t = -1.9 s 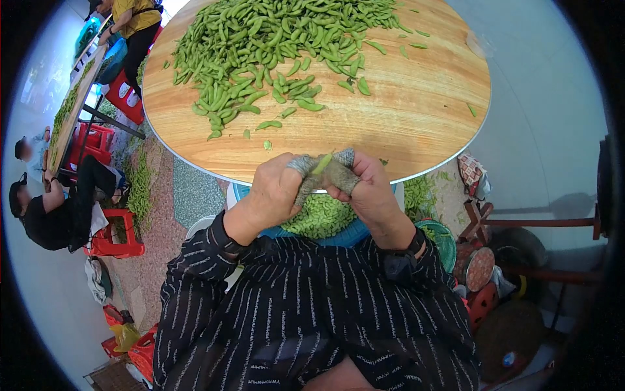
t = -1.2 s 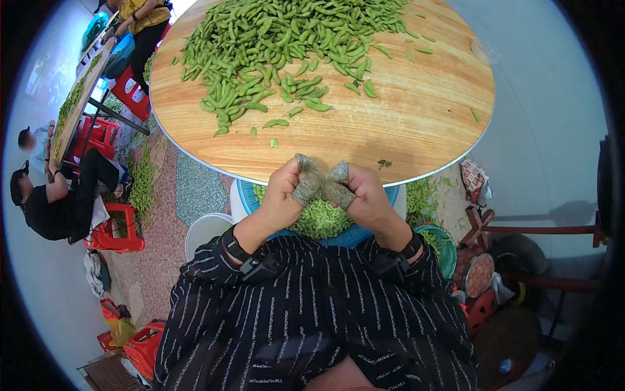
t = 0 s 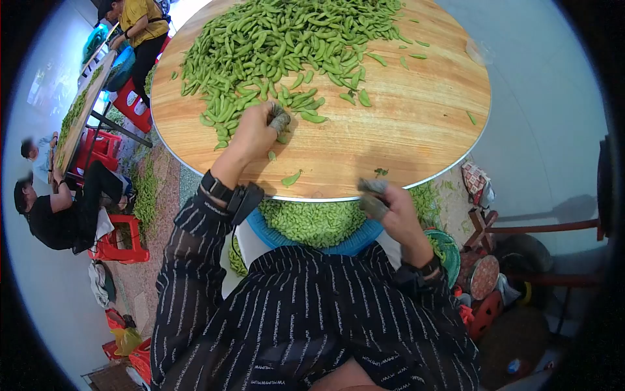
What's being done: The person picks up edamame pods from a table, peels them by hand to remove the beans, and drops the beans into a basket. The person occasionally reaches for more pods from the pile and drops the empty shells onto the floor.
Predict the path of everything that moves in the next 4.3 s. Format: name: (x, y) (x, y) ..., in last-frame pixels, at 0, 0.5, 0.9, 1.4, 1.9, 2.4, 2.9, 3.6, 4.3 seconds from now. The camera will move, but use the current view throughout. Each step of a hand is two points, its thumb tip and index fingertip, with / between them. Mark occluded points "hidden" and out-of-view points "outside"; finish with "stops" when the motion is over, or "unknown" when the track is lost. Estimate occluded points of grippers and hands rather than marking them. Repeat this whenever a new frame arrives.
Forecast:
green edamame pod: (291, 133) (292, 141) (299, 133) (326, 178) (322, 178) (320, 184) (319, 185) (305, 205) hidden
left hand: (283, 122)/(280, 118) (279, 143)/(279, 133) (286, 136)/(286, 128) (320, 185)/(327, 183) (318, 194)/(312, 176) (315, 191)/(318, 189) (316, 190)/(316, 188) (301, 206)/(309, 201) (273, 102)/(274, 94)
right hand: (364, 203)/(361, 191) (344, 195)/(340, 182) (343, 190)/(340, 176) (335, 186)/(329, 185) (333, 182)/(329, 180) (326, 192)/(324, 186) (325, 198)/(320, 194) (321, 215)/(318, 203) (430, 242)/(433, 237)

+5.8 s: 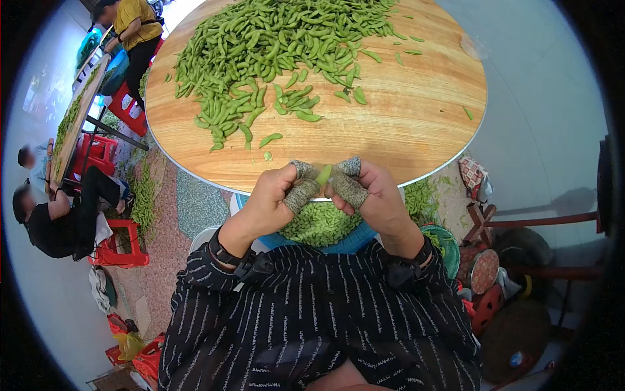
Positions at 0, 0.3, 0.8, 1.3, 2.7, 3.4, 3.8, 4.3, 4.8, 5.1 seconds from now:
green edamame pod: (324, 175) (326, 178) (325, 179) (326, 179) (331, 182) (331, 181) (329, 189) (324, 200) (326, 192) (324, 190)
left hand: (313, 188)/(315, 181) (317, 194)/(317, 184) (313, 181)/(317, 185) (322, 193)/(319, 181) (325, 203)/(323, 199) (322, 198)/(322, 193) (316, 202)/(315, 191) (308, 196)/(308, 196) (298, 188)/(307, 184) (301, 186)/(310, 182)
right hand: (335, 183)/(330, 182) (334, 184)/(328, 181) (333, 185)/(325, 176) (335, 195)/(334, 188) (337, 191)/(331, 188) (329, 192)/(324, 188) (328, 199)/(321, 190) (326, 210)/(319, 204) (332, 206)/(323, 195) (331, 208)/(322, 192)

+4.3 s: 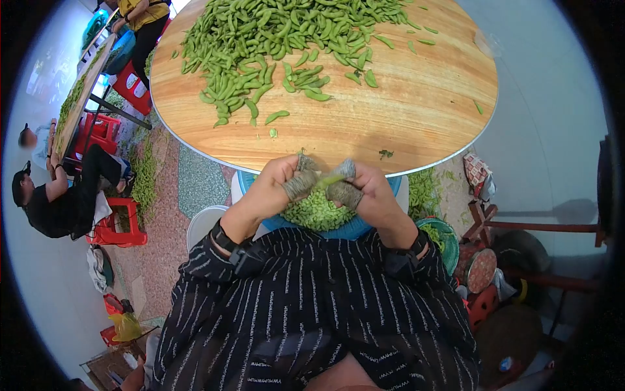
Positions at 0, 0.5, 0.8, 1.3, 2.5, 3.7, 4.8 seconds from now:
green edamame pod: (330, 180) (333, 171) (330, 169) (326, 170) (314, 169) hidden hidden
left hand: (313, 175)/(313, 174) (303, 164)/(314, 162) (307, 163)/(317, 159) (312, 168)/(315, 160) (305, 172)/(309, 161) (319, 189)/(322, 178) (296, 211)/(303, 204)
right hand: (331, 190)/(324, 183) (338, 185)/(329, 174) (337, 188)/(328, 172) (335, 184)/(326, 169) (335, 187)/(327, 173) (435, 221)/(434, 212) (314, 149)/(300, 132)

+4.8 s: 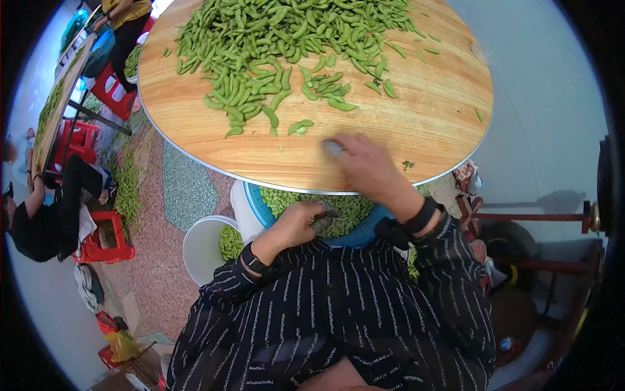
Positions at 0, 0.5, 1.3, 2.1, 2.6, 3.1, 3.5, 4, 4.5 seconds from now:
long green edamame pod: (341, 106) (341, 106) (341, 106) (344, 95) (340, 108) (367, 150) (362, 164) stops
left hand: (322, 225)/(330, 217) (316, 234)/(324, 228) (317, 139)/(312, 136) (344, 112)/(343, 101) (340, 111)/(336, 106) (363, 169)/(367, 149) (346, 190)/(364, 167) (341, 198)/(357, 170) (344, 198)/(359, 176)
right hand: (346, 163)/(332, 145) (479, 204)/(478, 188) (427, 143)/(426, 131) (433, 140)/(433, 131) (411, 154)/(411, 140) (396, 175)/(386, 164) (390, 181)/(383, 169) (388, 183)/(383, 180) (388, 183)/(383, 177)

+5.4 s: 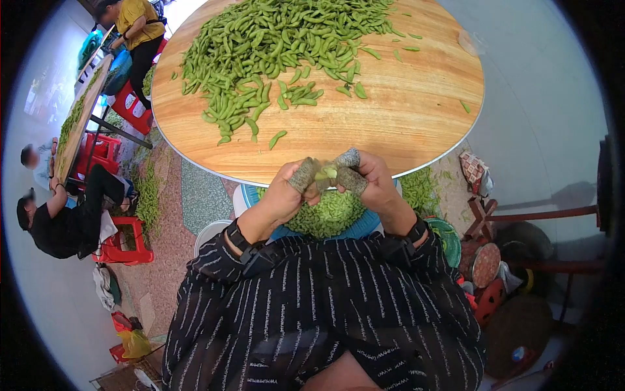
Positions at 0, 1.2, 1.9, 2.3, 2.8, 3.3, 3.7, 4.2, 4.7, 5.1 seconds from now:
long green edamame pod: (327, 172) (324, 167) (342, 172) (333, 164) (332, 172) (324, 173) (367, 192) hidden hidden hidden
small green bean: hidden hidden hidden hidden hidden hidden (316, 164) (317, 163) (319, 178) (321, 191)
left hand: (311, 166)/(324, 175) (320, 175)/(322, 167) (317, 182)/(319, 175) (318, 190)/(321, 171) (321, 190)/(324, 175) (317, 181)/(322, 179) (295, 173)/(296, 167) (322, 164)/(316, 154) (310, 154)/(308, 152) (298, 166)/(296, 159)
right hand: (336, 175)/(329, 171) (338, 183)/(330, 176) (352, 173)/(348, 176) (340, 182)/(338, 184) (336, 181)/(334, 182) (331, 186)/(327, 182) (371, 204)/(373, 201) (406, 212)/(403, 202) (323, 174)/(319, 157) (334, 192)/(329, 178)

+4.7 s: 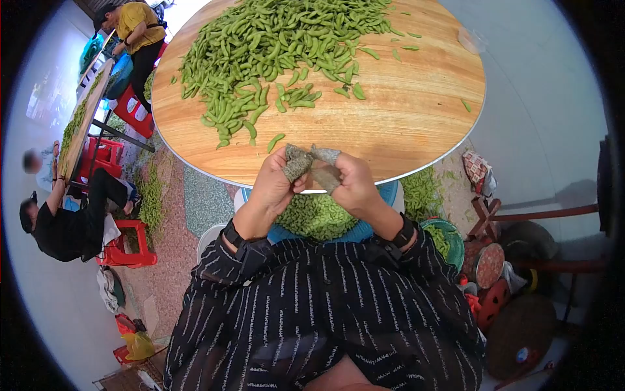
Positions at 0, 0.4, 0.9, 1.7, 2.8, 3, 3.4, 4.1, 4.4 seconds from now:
small green bean: (317, 181) (319, 194) hidden hidden hidden hidden hidden hidden hidden
left hand: (307, 157)/(305, 156) (295, 169)/(293, 162) (323, 170)/(318, 154) (250, 113)/(249, 110) (286, 162)/(290, 160) (289, 164)/(290, 159) (288, 168)/(288, 157) (306, 186)/(304, 179) (288, 178)/(304, 186)
right hand: (321, 177)/(317, 160) (332, 195)/(327, 181) (327, 193)/(327, 180) (405, 186)/(402, 179) (304, 173)/(301, 166) (304, 174)/(302, 171) (303, 176)/(301, 176) (309, 175)/(304, 172) (309, 178)/(305, 175)

